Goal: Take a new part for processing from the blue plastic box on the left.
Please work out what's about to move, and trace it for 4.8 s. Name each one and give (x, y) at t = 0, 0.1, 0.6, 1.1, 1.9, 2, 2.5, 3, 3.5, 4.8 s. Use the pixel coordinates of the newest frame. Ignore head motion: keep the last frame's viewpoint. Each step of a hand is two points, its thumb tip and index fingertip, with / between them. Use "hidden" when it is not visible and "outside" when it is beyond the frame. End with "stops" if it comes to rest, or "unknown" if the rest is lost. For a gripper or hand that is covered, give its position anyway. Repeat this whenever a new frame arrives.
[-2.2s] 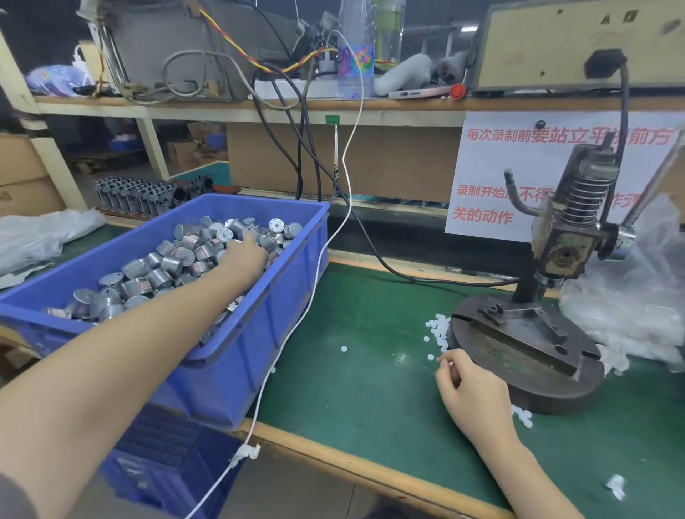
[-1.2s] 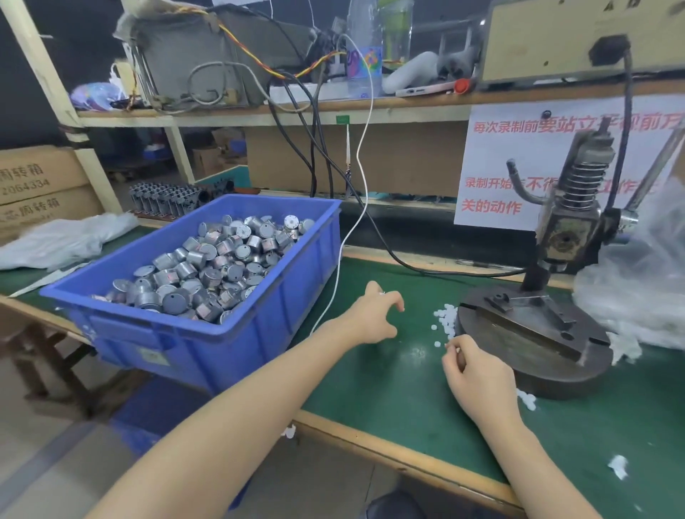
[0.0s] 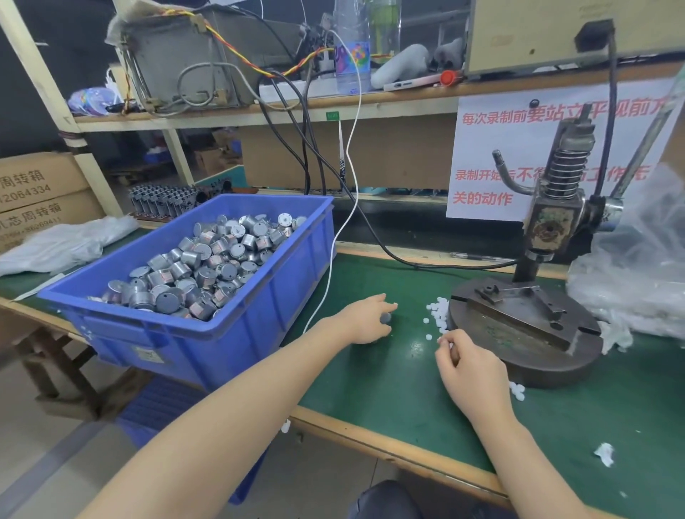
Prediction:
small silver motor: hidden hidden (372, 337) (372, 337) (372, 337) (368, 347) (369, 319) stops
small silver motor: (385, 318) (390, 318) (384, 303) (369, 304) stops
left hand: (387, 323)/(394, 298) (393, 319)/(398, 299) (383, 303)/(390, 296) (376, 303)/(372, 295) (382, 339)/(375, 321) (380, 346)/(377, 329) (370, 315)/(368, 303) (379, 306)/(373, 299) (269, 240)/(259, 261) (225, 308)/(223, 312)
right hand: (446, 346)/(445, 349) (445, 345)/(444, 349) (443, 348)/(442, 351) (440, 345)/(439, 349) (444, 348)/(443, 352) (443, 347)/(444, 352) (436, 344)/(436, 347) (435, 344)/(434, 344) (432, 345)/(431, 346) (432, 349)/(433, 353)

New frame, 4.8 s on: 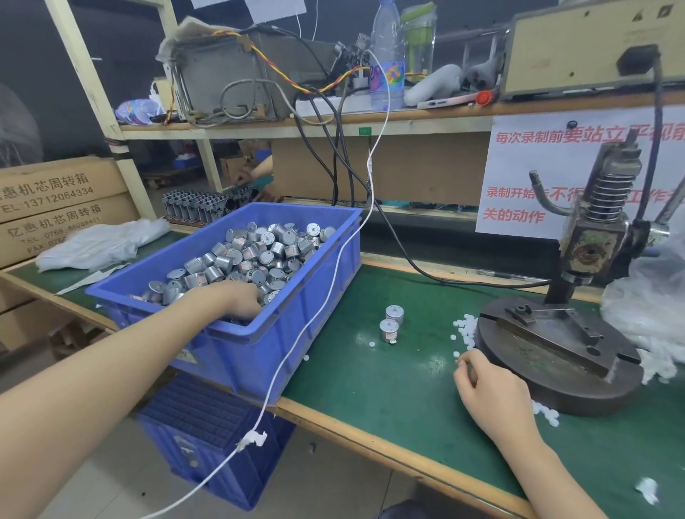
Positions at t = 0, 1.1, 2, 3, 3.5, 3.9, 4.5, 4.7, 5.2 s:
small silver motor: hidden hidden hidden (402, 381) (388, 357) (377, 334) stops
small silver motor: hidden hidden hidden hidden (351, 326) (351, 326) (354, 326) (355, 326) (365, 315)
left hand: (257, 313)/(253, 317) (289, 249)/(279, 256) (364, 299)/(364, 313) (380, 301)/(379, 294) (403, 355)/(403, 339) (390, 331)/(377, 329) (367, 300)/(360, 302) (351, 324)/(346, 327) (354, 322)/(362, 314)

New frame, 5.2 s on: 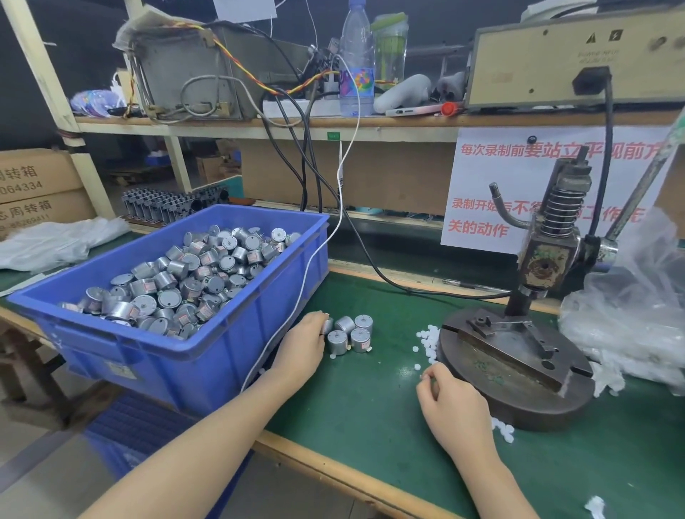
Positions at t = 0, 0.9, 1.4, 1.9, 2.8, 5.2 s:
left hand: (315, 333)/(324, 324) (229, 303)/(232, 285) (224, 293)/(207, 302) (224, 294)/(196, 307) unknown

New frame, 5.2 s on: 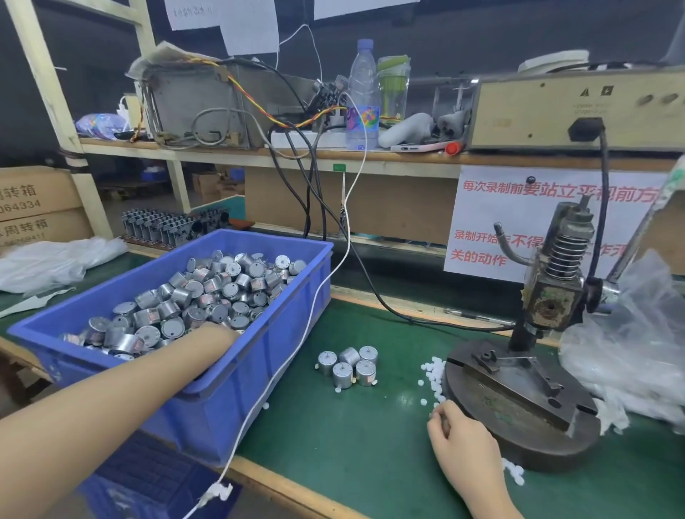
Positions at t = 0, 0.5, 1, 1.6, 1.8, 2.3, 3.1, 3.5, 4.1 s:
handful of silver motors: hidden hidden hidden hidden hidden (236, 314) (291, 264) (379, 316) (394, 362)

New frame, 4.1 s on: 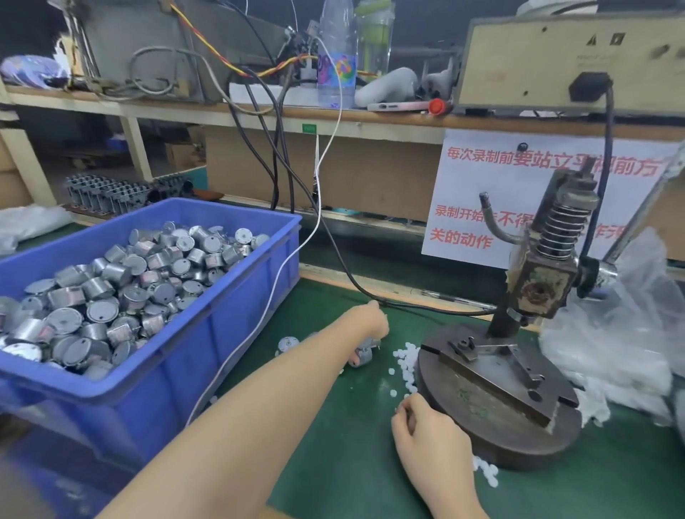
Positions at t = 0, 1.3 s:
left hand: (373, 325)/(367, 313) (361, 277)/(361, 285)

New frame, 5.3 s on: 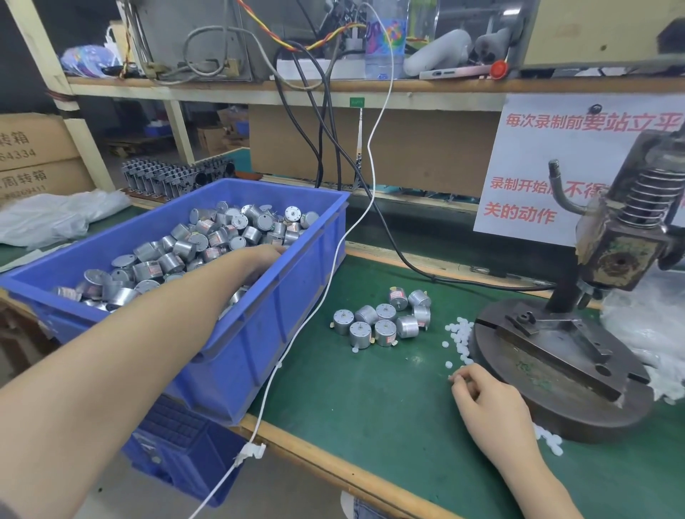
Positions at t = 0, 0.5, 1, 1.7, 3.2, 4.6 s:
handful of silver motors: hidden hidden hidden (378, 211) (375, 296) (356, 297)

